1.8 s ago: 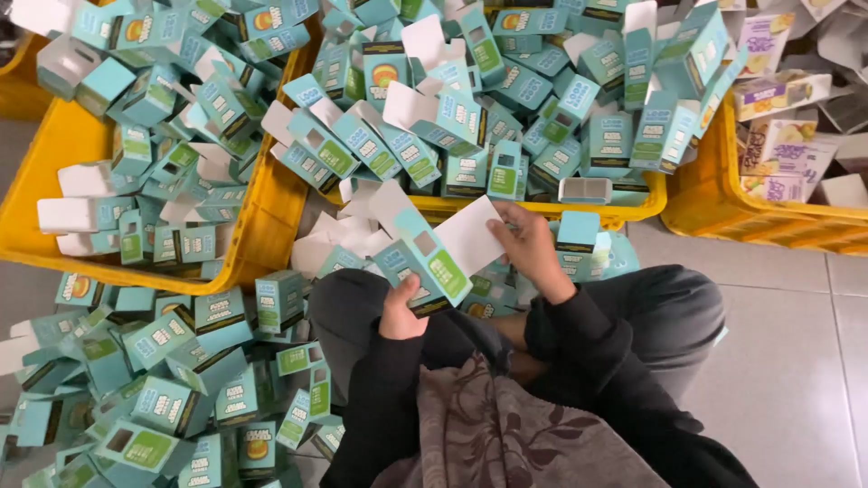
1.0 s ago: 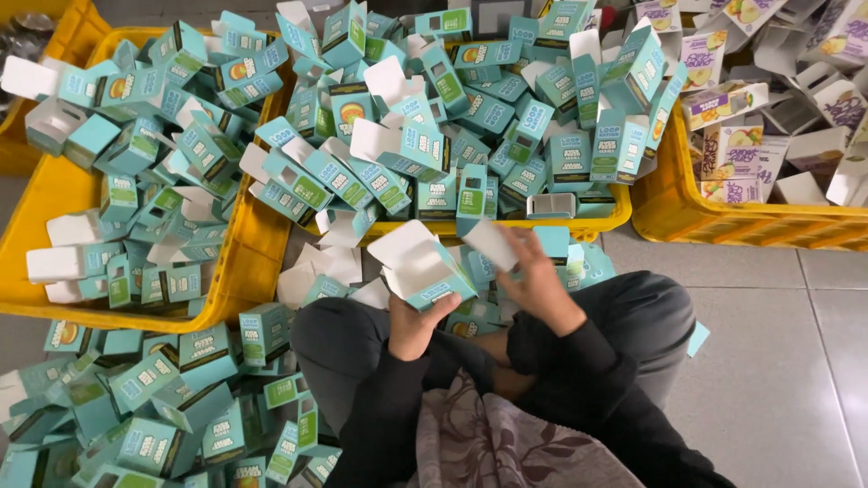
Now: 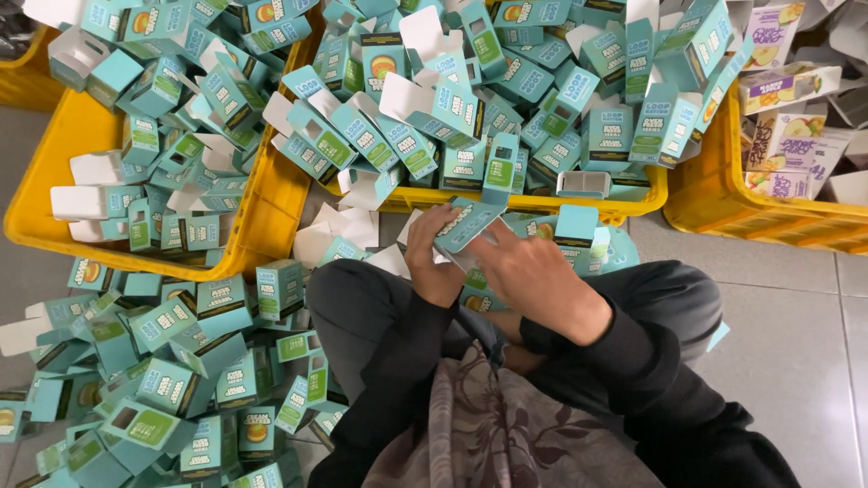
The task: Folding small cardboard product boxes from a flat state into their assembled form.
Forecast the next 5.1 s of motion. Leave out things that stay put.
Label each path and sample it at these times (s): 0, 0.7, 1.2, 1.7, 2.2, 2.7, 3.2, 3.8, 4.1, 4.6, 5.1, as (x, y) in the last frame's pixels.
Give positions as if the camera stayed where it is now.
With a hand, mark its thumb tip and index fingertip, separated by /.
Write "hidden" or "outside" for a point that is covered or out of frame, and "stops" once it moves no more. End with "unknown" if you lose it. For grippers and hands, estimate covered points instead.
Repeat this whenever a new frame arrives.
teal product box: (465, 229) (456, 231) (470, 232) (479, 239) (472, 239) (490, 246) (489, 270) (486, 254) stops
left hand: (480, 234)/(457, 211) (462, 229)/(447, 215) (478, 231)/(459, 214) (483, 233)/(464, 217) (489, 247)/(456, 214) (484, 264)/(451, 212) (480, 266)/(470, 224) (507, 281)/(447, 207) (511, 282)/(446, 207) (503, 284)/(433, 207) (503, 283)/(432, 207)
right hand: (491, 250)/(470, 245) (465, 246)/(467, 255) (475, 250)/(471, 255) (489, 257)/(486, 270) (482, 254)/(463, 243) (508, 251)/(521, 195) (511, 258)/(518, 246) (510, 225)/(500, 219) (504, 226)/(493, 209) (509, 230)/(492, 215) (497, 247)/(486, 214)

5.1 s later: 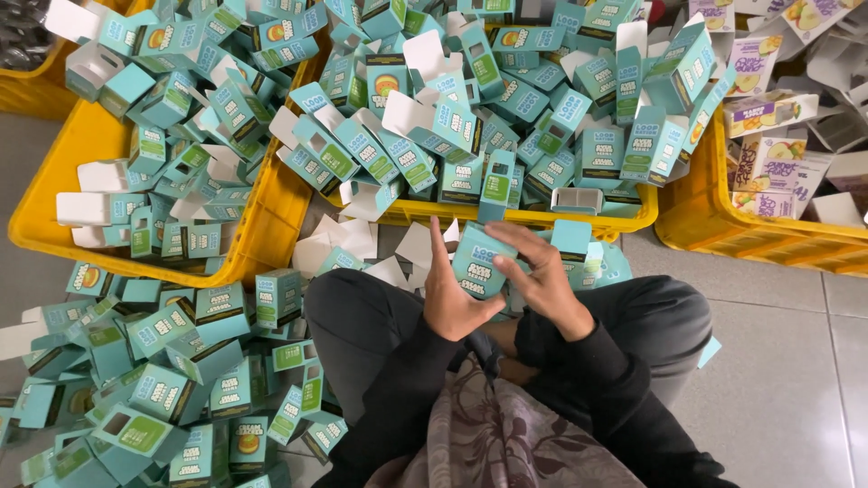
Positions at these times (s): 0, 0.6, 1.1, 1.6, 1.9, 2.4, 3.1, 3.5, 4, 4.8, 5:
teal product box: (480, 263) (478, 266) (443, 268) (132, 381) stops
teal product box: (481, 58) (481, 58) (481, 58) (481, 58) (481, 58) (495, 41) (388, 199) (359, 230) (351, 220) (338, 226) (338, 225)
white cardboard insert: hidden hidden hidden hidden hidden hidden hidden (413, 241) (411, 239) (413, 243) (413, 262)
left hand: (501, 293)/(432, 218) (500, 299)/(435, 221) (467, 298)/(391, 229) (336, 365)/(355, 348) (431, 361)/(440, 362) (428, 357)/(433, 356) (424, 242)/(377, 205) (378, 236)/(343, 226) (381, 235)/(340, 222) (376, 231)/(331, 222) (376, 231)/(330, 222)
right hand: (495, 257)/(485, 225) (479, 258)/(463, 232) (452, 272)/(444, 250) (509, 102)/(503, 64) (506, 81)/(484, 37) (500, 73)/(510, 54) (443, 228)/(434, 198) (417, 260)/(422, 243) (410, 259)/(415, 228) (427, 246)/(426, 229) (430, 258)/(432, 257)

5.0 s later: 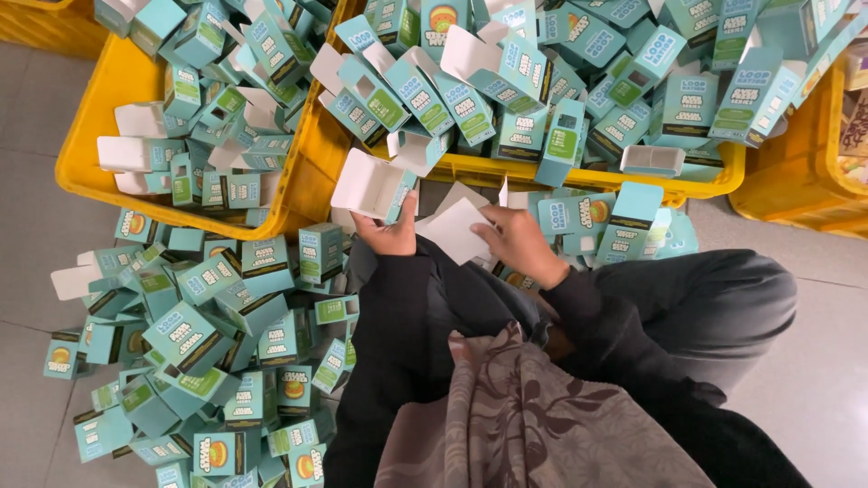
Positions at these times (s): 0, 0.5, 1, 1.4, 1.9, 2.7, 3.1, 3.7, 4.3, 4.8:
teal product box: (378, 188) (379, 186) (378, 188) (427, 191) (525, 208) (507, 204) (523, 204) (545, 221) (563, 227) (538, 219)
white cardboard insert: (457, 230) (448, 254) (459, 267) (461, 282) (540, 218) hidden hidden (536, 223) (550, 235) (527, 223)
left hand: (418, 195)/(370, 185) (416, 195)/(368, 184) (413, 196)/(368, 185) (454, 202)/(416, 182) (510, 214)/(504, 189) (501, 202)/(486, 190) (514, 201)/(497, 190) (572, 269)/(530, 201) (559, 245)/(521, 206) (543, 247)/(488, 198)
right hand: (475, 226)/(478, 226) (464, 249)/(458, 246) (457, 269)/(450, 257) (470, 287)/(462, 263) (544, 218)/(522, 214) (510, 213)/(509, 232) (513, 215)/(516, 216) (561, 254)/(580, 197) (552, 279)/(571, 217) (526, 296)/(551, 218)

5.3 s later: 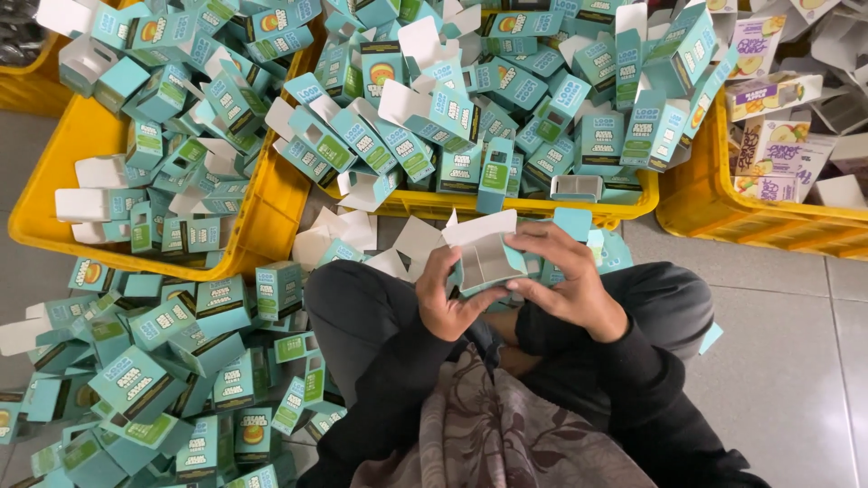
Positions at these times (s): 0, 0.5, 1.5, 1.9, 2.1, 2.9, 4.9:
teal product box: (486, 256) (500, 265) (494, 257) (486, 256) (489, 256) (488, 259) (171, 378)
left hand: (507, 289)/(457, 243) (503, 282)/(484, 243) (513, 287)/(440, 210) (512, 284)/(433, 206) (520, 279)/(433, 206) (513, 286)/(436, 203) (286, 427)/(249, 408)
right hand: (507, 281)/(508, 238) (501, 269)/(526, 267) (503, 239)/(502, 218) (508, 241)/(489, 225) (495, 257)/(488, 224) (493, 267)/(503, 245) (486, 284)/(476, 249)

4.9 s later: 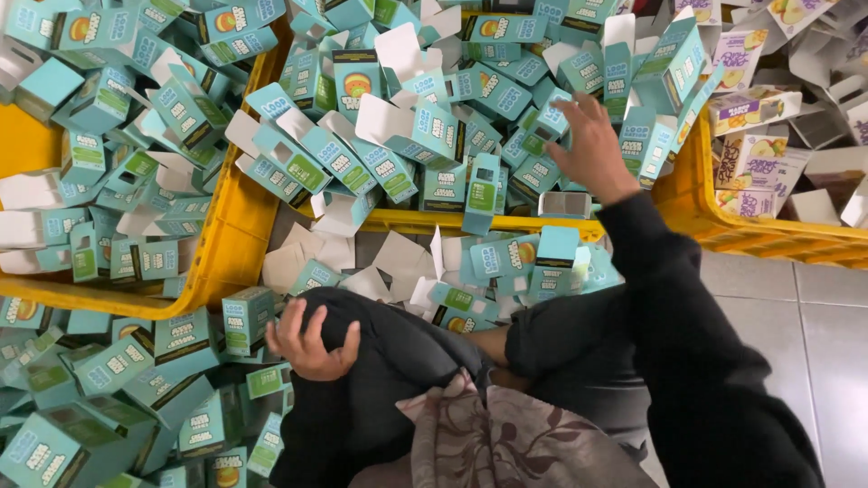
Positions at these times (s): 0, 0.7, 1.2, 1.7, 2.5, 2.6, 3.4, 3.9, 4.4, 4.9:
teal product box: (549, 122) (180, 390) hidden hidden hidden hidden hidden hidden hidden hidden
teal product box: hidden hidden hidden (534, 74) (419, 254) (460, 259) hidden hidden hidden hidden
teal product box: hidden hidden hidden hidden hidden hidden (484, 89) (466, 83) (454, 52) (398, 229)
left hand: (265, 465)/(222, 450) (237, 397)/(180, 373) unknown
right hand: (471, 306)/(459, 269) (444, 169)/(436, 122) (514, 105)/(513, 96) (539, 50)/(534, 53) (494, 273)/(507, 230) (471, 319)/(471, 252) (482, 85)/(487, 68) (486, 89)/(479, 52) (458, 70)/(461, 54) (422, 249)/(408, 225)

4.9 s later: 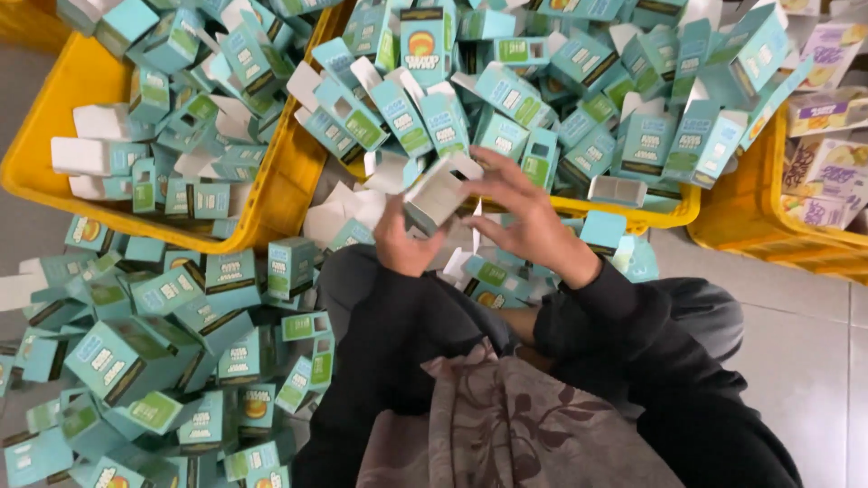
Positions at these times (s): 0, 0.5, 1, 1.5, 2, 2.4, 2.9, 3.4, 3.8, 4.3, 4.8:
teal product box: (439, 192) (360, 210) (359, 203) (375, 240) (423, 218) (433, 224) (445, 231) (519, 251) (515, 249) (526, 243) (527, 245)
white cardboard insert: hidden (426, 224) (422, 229) (553, 229) (707, 318) (699, 318) (692, 321) (565, 266) (538, 258) hidden hidden
left hand: (453, 213)/(413, 190) (381, 216)/(346, 203) (391, 220)/(357, 202) (422, 263)/(391, 238) (443, 238)/(416, 209) (449, 246)/(421, 218) (453, 253)/(434, 222) (505, 270)/(503, 232) (492, 271)/(495, 226) (490, 263)/(501, 227) (492, 266)/(504, 227)
right hand: (461, 215)/(455, 187) (432, 239)/(443, 226) (436, 225)/(437, 212) (576, 232)/(561, 217) (685, 343)/(679, 327) (682, 327)/(719, 282) (697, 341)/(702, 313) (564, 275)/(550, 259) (538, 269)/(524, 263) (531, 255)/(525, 253) (527, 254)/(520, 244)

